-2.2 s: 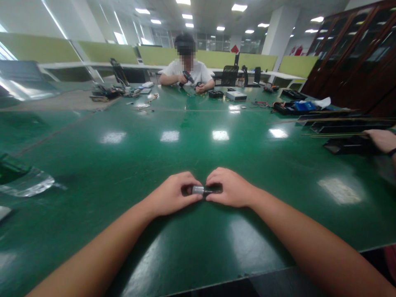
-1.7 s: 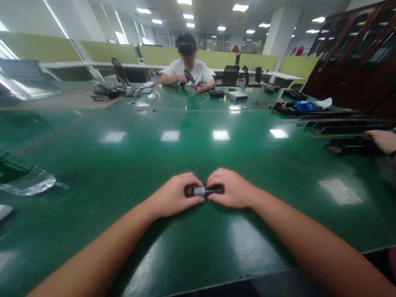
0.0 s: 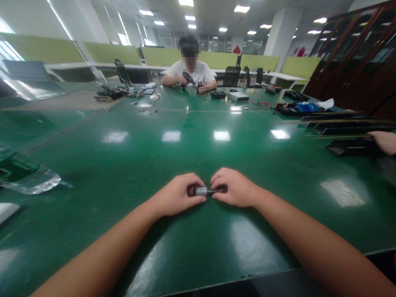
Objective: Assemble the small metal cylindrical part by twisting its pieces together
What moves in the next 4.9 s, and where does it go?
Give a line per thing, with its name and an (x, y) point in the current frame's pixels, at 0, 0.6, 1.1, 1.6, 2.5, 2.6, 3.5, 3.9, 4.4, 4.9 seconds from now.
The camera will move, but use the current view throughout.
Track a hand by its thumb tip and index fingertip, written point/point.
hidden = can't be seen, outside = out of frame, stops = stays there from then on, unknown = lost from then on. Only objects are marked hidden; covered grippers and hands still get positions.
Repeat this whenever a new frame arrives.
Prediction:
left hand: (204, 199)/(204, 192) (204, 199)/(204, 192) (205, 199)/(204, 192) (205, 199)/(204, 191) (206, 199)/(205, 192) (205, 199)/(205, 191) (207, 191)/(206, 189) (207, 198)/(206, 193) stops
right hand: (215, 196)/(212, 194) (218, 196)/(216, 194) (220, 195)/(219, 194) (223, 194)/(222, 193) (229, 192)/(227, 191) (226, 191)/(224, 191) (209, 198)/(207, 191) (214, 198)/(210, 193) (213, 195)/(210, 194) (215, 195)/(211, 194)

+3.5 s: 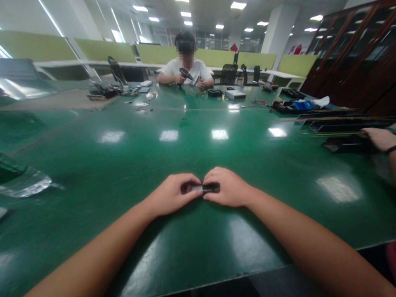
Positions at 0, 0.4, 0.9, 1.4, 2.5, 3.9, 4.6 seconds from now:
right hand: (205, 197)/(203, 191) (210, 198)/(206, 192) (209, 194)/(206, 194) (211, 195)/(207, 193) (215, 194)/(213, 193) (222, 193)/(219, 192) (224, 192)/(221, 191)

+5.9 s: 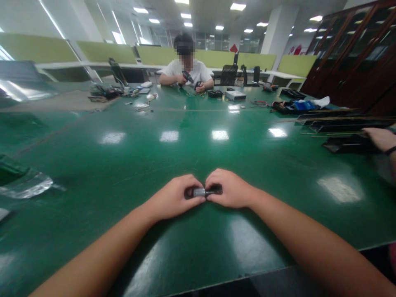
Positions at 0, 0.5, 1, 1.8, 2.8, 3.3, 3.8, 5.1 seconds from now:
right hand: (210, 198)/(207, 194) (211, 197)/(207, 196) (211, 198)/(209, 196) (214, 197)/(211, 196) (220, 195)/(218, 195) (223, 195)/(220, 193) (227, 193)/(225, 192) (210, 200)/(208, 194)

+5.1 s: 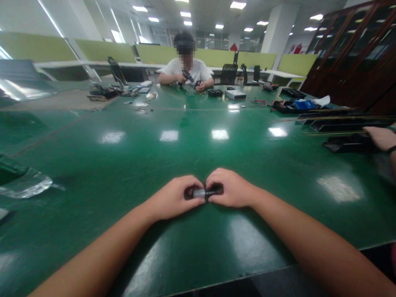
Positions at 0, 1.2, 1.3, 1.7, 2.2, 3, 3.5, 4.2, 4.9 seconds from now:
right hand: (211, 199)/(208, 194) (211, 199)/(208, 197) (211, 198)/(209, 196) (212, 199)/(210, 197) (214, 198)/(212, 197) (217, 197)/(215, 196) (220, 197)/(217, 196) (227, 194)/(225, 193) (207, 196)/(205, 195)

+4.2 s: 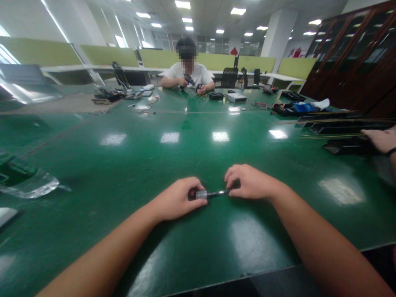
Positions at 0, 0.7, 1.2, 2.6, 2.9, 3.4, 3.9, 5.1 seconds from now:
right hand: (230, 195)/(227, 193) (210, 197)/(208, 196) (213, 197)/(209, 191) (213, 198)/(210, 196) (215, 197)/(211, 196) (217, 197)/(215, 195) (219, 196)/(217, 195) (229, 191)/(227, 191)

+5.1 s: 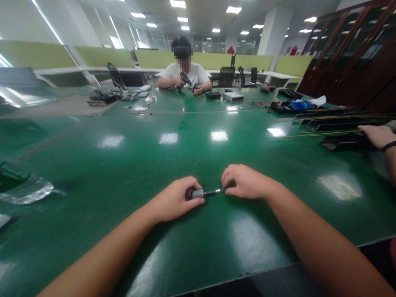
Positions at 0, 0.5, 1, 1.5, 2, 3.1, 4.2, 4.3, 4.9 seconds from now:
right hand: (226, 192)/(224, 191) (206, 197)/(204, 195) (207, 199)/(205, 197) (209, 200)/(207, 194) (210, 199)/(207, 197) (211, 194)/(208, 191) (217, 192)/(215, 190) (217, 192)/(216, 190) (224, 190)/(221, 189)

